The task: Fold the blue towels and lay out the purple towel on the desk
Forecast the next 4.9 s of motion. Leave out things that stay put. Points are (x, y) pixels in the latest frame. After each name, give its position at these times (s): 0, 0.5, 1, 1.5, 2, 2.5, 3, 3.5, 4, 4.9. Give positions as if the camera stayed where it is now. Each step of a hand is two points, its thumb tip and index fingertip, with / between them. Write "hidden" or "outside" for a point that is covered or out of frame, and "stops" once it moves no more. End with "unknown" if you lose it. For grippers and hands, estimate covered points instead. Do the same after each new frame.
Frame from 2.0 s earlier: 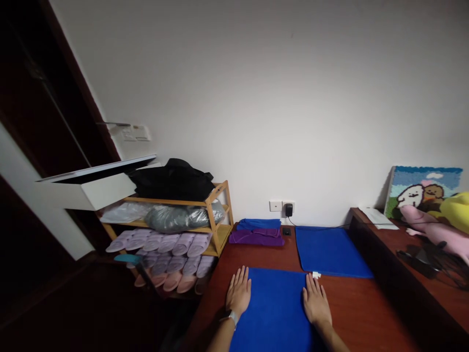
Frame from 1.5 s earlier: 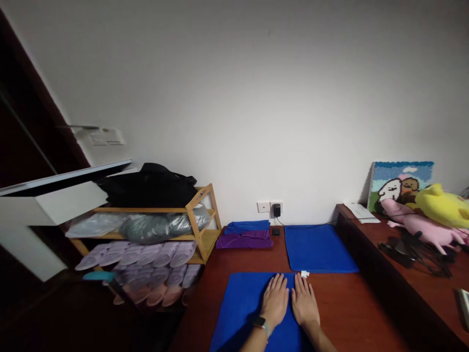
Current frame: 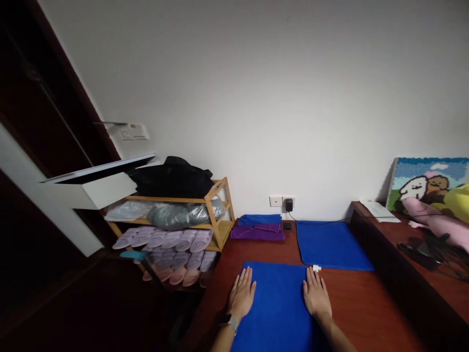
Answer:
left hand: (255, 282)/(253, 267) (255, 280)/(252, 267) (274, 274)/(272, 261) (255, 273)/(255, 260) (303, 298)/(304, 282) (253, 291)/(249, 276) (300, 318)/(300, 297) (247, 318)/(243, 297) (262, 314)/(259, 292) (244, 325)/(240, 301)
right hand: (304, 282)/(308, 269) (304, 282)/(307, 269) (304, 281)/(307, 269) (304, 280)/(308, 268) (305, 299)/(307, 284) (303, 295)/(307, 280) (307, 318)/(310, 299) (307, 317)/(311, 298) (308, 337)/(310, 314) (309, 326)/(312, 306)

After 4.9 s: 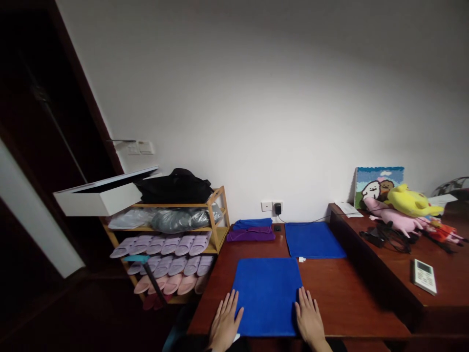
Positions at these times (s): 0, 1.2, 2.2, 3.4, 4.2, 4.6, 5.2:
left hand: (242, 308)/(238, 291) (255, 287)/(251, 274) (261, 283)/(262, 268) (248, 278)/(243, 267) (268, 268)/(266, 258) (252, 270)/(250, 260) (252, 269)/(250, 260)
right hand: (295, 302)/(298, 288) (293, 293)/(297, 280) (290, 278)/(294, 268) (288, 269)/(293, 260) stops

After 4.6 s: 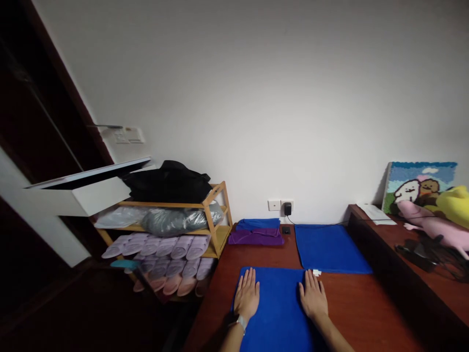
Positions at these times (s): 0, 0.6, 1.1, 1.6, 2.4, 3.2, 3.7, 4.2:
left hand: (258, 283)/(256, 270) (258, 282)/(256, 270) (292, 281)/(290, 267) (252, 278)/(249, 266) (292, 290)/(291, 274) (253, 309)/(250, 289) (222, 309)/(220, 293) (252, 319)/(247, 299)
right hand: (301, 284)/(307, 272) (300, 284)/(306, 271) (301, 285)/(305, 272) (301, 284)/(306, 272) (303, 296)/(307, 282) (304, 306)/(309, 289) (306, 325)/(311, 304) (306, 326)/(310, 305)

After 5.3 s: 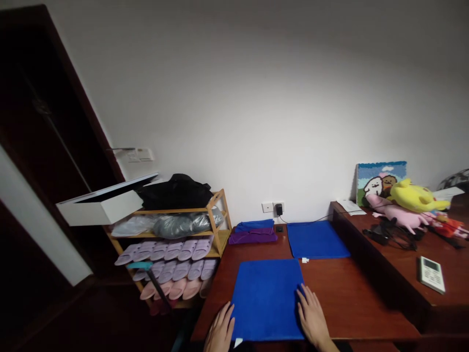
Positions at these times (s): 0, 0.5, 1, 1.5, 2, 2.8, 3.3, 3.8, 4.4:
blue towel: (269, 296) (269, 295) (278, 302) (321, 300) (318, 225) (313, 233) (312, 237) stops
right hand: (298, 304)/(296, 292) (308, 341)/(302, 335) (334, 327)/(321, 313) (364, 258)/(357, 254) (343, 202)/(340, 202) (342, 250)/(339, 249) (341, 264)/(338, 258) unknown

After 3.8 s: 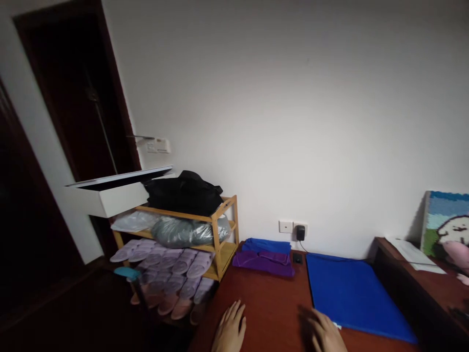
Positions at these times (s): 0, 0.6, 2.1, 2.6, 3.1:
purple towel: (263, 263) (259, 264) hidden hidden outside
left hand: (243, 318)/(245, 304) (242, 324)/(246, 307) outside outside (179, 283)/(168, 287)

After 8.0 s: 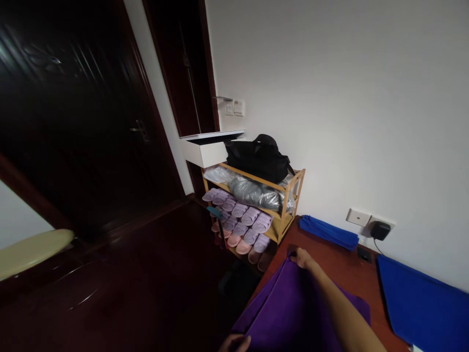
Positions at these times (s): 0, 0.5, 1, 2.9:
purple towel: (297, 315) (296, 327) outside (345, 339)
right hand: (287, 254)/(289, 250) (325, 252)/(319, 247) unknown

